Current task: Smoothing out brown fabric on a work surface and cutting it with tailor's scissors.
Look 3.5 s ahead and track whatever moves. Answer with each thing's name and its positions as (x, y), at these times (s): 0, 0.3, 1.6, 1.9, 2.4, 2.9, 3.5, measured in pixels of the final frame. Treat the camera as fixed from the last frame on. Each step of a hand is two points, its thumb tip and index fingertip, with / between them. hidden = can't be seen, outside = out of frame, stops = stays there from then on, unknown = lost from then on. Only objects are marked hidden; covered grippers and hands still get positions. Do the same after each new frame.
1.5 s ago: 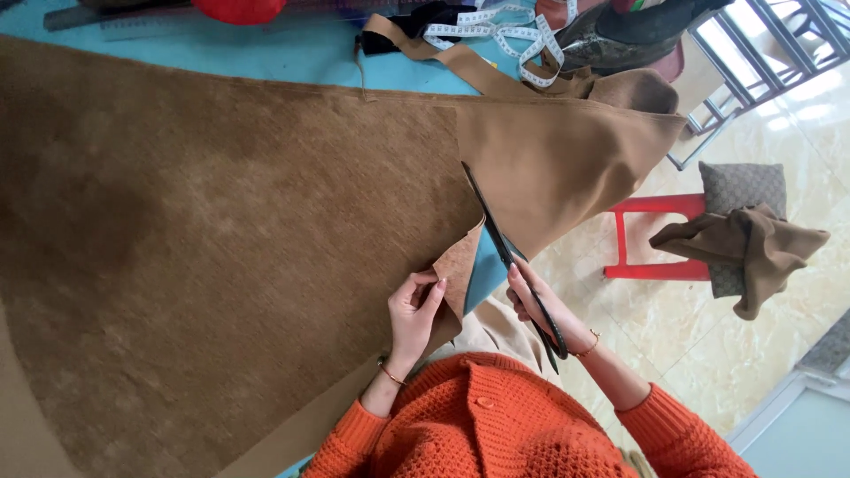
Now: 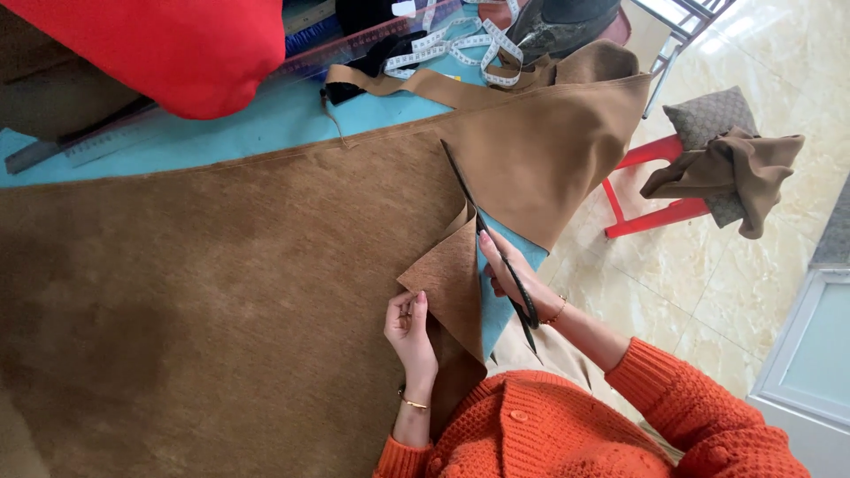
black tailor's scissors: (486, 239) (476, 225) (485, 199) (537, 169) (605, 159) (618, 140) (618, 166)
dark brown suede fabric panel: (226, 319) (223, 317) (230, 350) (248, 366) (393, 389) stops
large smooth tan fabric: (452, 378) (451, 377) (458, 380) outside (443, 464) stops
wide tan fabric offcut: (551, 153) (551, 153) (551, 153) (558, 133) (520, 131) stops
left hand: (420, 296)/(420, 296) (421, 297)/(420, 296) (431, 293)/(432, 293) (512, 282)/(512, 279) (566, 267)/(561, 263) (547, 269)/(527, 262) (510, 262)/(487, 266)
right hand: (480, 231)/(477, 226) (468, 219)/(468, 214) (486, 197)/(479, 203) (533, 174)/(531, 176) (632, 150)/(610, 176) (636, 127)/(637, 150) (653, 151)/(610, 181)

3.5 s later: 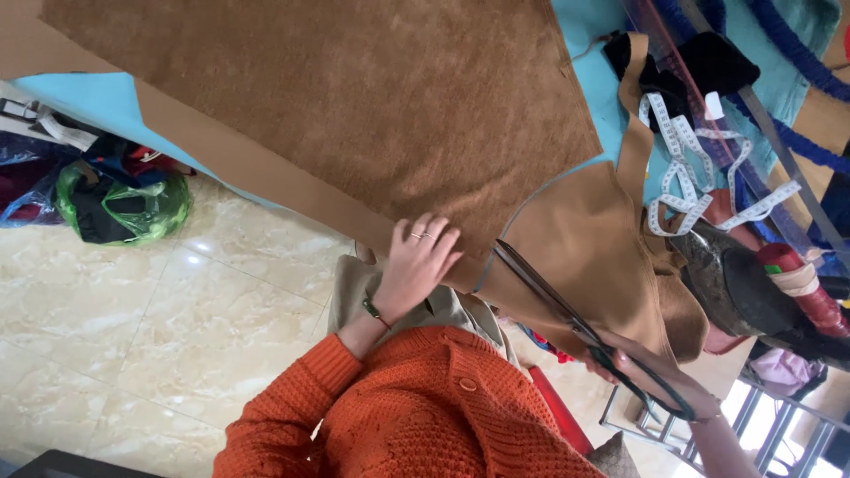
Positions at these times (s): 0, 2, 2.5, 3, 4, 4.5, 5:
black tailor's scissors: (587, 333) hidden hidden (543, 332) (598, 324) (566, 308) (563, 296)
large smooth tan fabric: (252, 162) (252, 162) (252, 162) (252, 162) (283, 198) (287, 189) (281, 188)
left hand: (462, 253)/(455, 228) (190, 13)/outside (97, 11)/outside (458, 250)/(456, 199) (469, 289)/(430, 309) (469, 295)/(465, 294) (470, 285)/(451, 306)

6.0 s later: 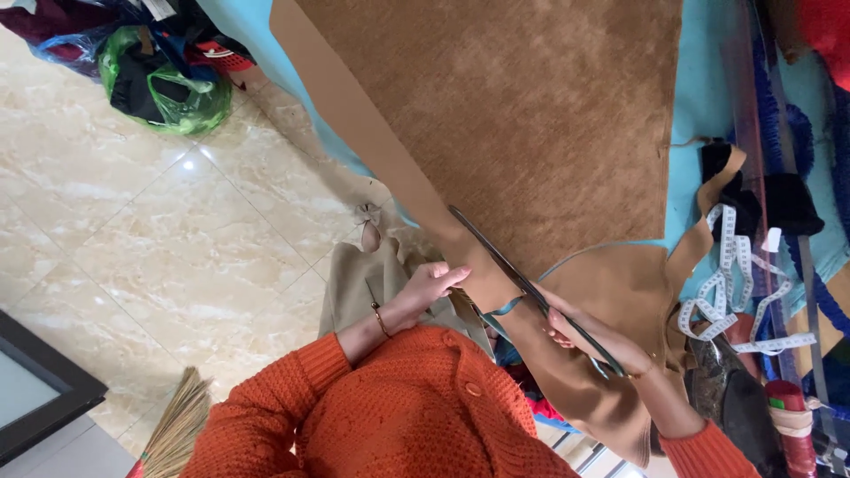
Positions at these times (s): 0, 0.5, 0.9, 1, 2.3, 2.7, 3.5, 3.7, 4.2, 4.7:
black tailor's scissors: (535, 295) (520, 281) (492, 244) (492, 245) (430, 163) (407, 131) (364, 80) (363, 79) (342, 52) (332, 36)
large smooth tan fabric: (352, 113) (347, 105) (334, 93) (334, 93) outside outside outside outside outside outside
long tan fabric strip: hidden hidden hidden hidden (405, 178) (391, 162) (369, 137) (362, 132) (368, 142) (378, 149)
left hand: (467, 272)/(449, 288) (450, 256)/(443, 260) (404, 196)/(399, 196) (396, 186)/(394, 190) (378, 163)/(375, 171) (375, 169)/(373, 173) (369, 161)/(367, 163) (368, 156)/(366, 159) (372, 164)/(371, 167) (372, 168)/(370, 177)
right hand: (553, 312)/(531, 287) (530, 289)/(511, 269) (503, 250)/(482, 238) (503, 251)/(484, 240) (433, 161)/(425, 160) (407, 132)/(404, 130) (358, 73)/(363, 83) (356, 74)/(362, 83) (332, 42)/(345, 60) (321, 32)/(333, 58)

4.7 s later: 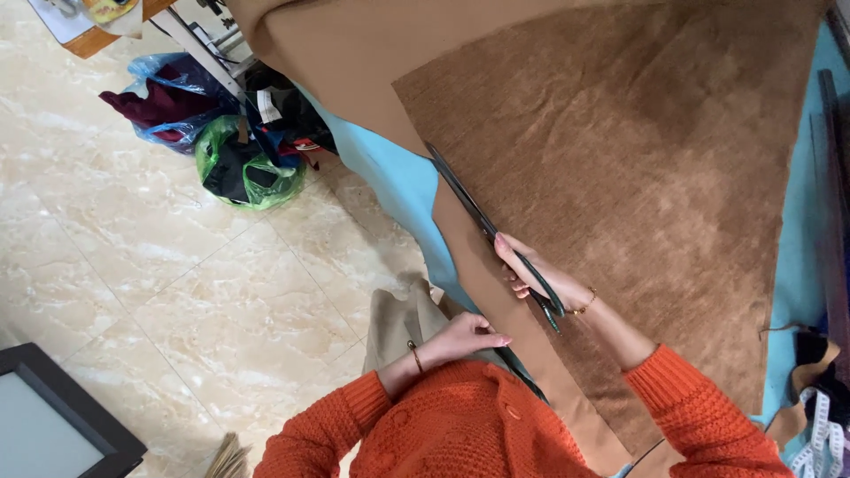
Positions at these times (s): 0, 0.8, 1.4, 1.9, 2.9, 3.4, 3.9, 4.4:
black tailor's scissors: (493, 235) (476, 211) (460, 192) (454, 184) (508, 295) (825, 458) outside outside
large smooth tan fabric: (352, 50) (364, 24) (364, 24) (364, 24) (362, 49) (392, 23) stops
long tan fabric strip: (531, 343) (522, 331) (522, 331) (522, 331) (499, 323) (661, 393) outside (811, 468)
left hand: (511, 345)/(500, 343) (445, 231)/(441, 225) (425, 161)/(388, 116) (426, 161)/(387, 117) (381, 135)/(384, 129) (490, 221)/(481, 181) (525, 235)/(498, 193) (457, 222)/(434, 188)
right hand: (493, 241)/(483, 243) (473, 211)/(469, 231) (452, 188)/(451, 212) (445, 177)/(449, 204) (508, 325)/(517, 310) (786, 477)/(759, 465) outside outside

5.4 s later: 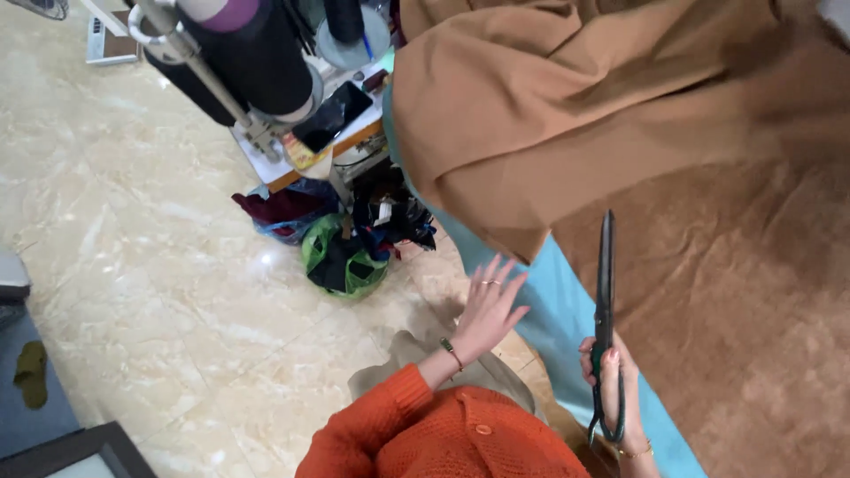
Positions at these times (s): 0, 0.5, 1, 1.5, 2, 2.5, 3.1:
black tailor's scissors: (604, 332) (606, 306) (556, 306) (511, 274) (512, 251) stops
large smooth tan fabric: (558, 106) (597, 77) (558, 56) (561, 42) (555, 51) (555, 48) (566, 46)
left hand: (528, 307)/(524, 274) (545, 230)/(543, 228) (545, 219)/(542, 223) (543, 211)/(539, 213) (536, 211)/(538, 212) (532, 214)/(540, 213) (543, 217)/(545, 218)
right hand: (613, 345)/(584, 341) (614, 322)/(583, 328) (568, 332)/(543, 315) (515, 283)/(491, 273) (512, 253)/(505, 248) (502, 254)/(509, 255) (503, 245)/(504, 249)

